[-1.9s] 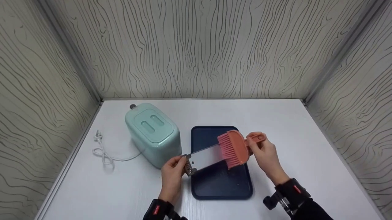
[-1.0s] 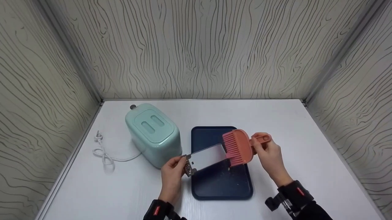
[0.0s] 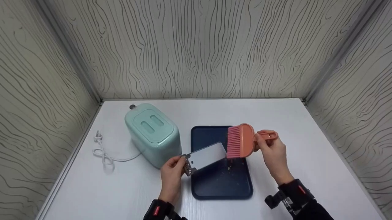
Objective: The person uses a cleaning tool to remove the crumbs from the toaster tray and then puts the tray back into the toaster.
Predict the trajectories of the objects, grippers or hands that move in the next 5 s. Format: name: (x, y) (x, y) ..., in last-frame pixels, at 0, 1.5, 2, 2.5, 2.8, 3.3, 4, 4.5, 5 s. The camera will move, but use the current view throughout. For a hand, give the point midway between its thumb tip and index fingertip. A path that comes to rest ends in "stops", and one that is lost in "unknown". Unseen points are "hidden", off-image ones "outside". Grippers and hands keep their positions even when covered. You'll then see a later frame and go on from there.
orange hand brush with pink bristles: (246, 141) (241, 152) (247, 151) (260, 140) (271, 133) (280, 137) (288, 142) (287, 145) (286, 148)
right hand: (261, 139) (257, 150) (264, 150) (275, 142) (281, 139) (295, 140) (302, 147) (301, 154) (299, 161)

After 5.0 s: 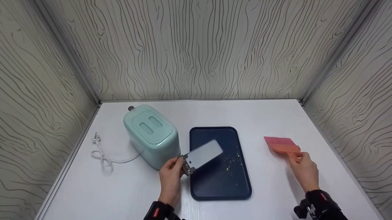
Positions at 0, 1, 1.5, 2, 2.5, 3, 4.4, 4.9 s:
metal crumb tray: (203, 155) (203, 155) (204, 154) (205, 152) (208, 148) (211, 148) (212, 143) (211, 143)
left hand: (188, 163) (189, 163) (191, 162) (192, 161) (195, 159) (200, 158) (208, 165) (213, 168)
right hand: (297, 161) (297, 169) (287, 156) (248, 155) (223, 165) (209, 174) (217, 167) (223, 164)

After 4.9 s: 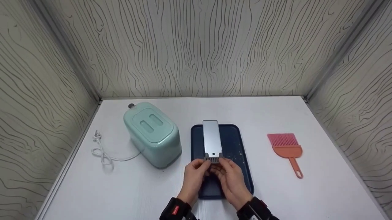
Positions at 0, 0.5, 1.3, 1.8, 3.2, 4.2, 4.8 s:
metal crumb tray: (212, 141) (210, 142) (214, 141) (214, 141) (201, 151) (179, 174) (176, 175)
left hand: (215, 167) (217, 171) (183, 140) (151, 122) (140, 124) (135, 121) unknown
right hand: (224, 163) (226, 162) (230, 160) (231, 161) (219, 169) (199, 190) (194, 191)

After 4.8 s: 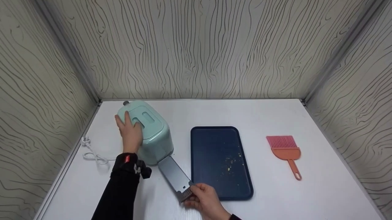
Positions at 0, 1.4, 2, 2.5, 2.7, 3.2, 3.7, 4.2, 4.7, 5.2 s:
metal crumb tray: (176, 177) (179, 171) (176, 173) (174, 170) (174, 169) (172, 168) (171, 168) (170, 167) (169, 165) (167, 163)
right hand: (194, 193) (198, 186) (194, 186) (191, 182) (190, 182) (188, 180) (185, 177) (184, 175) (181, 170) (176, 167)

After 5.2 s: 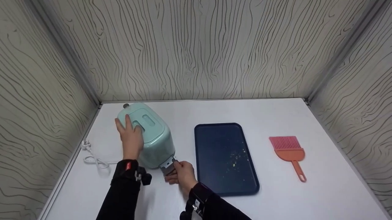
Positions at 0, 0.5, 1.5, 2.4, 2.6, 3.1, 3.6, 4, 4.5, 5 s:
right hand: (178, 170) (177, 168) (175, 167) (175, 166) (175, 166) (175, 167) (177, 168) (178, 168) (177, 169) (184, 159)

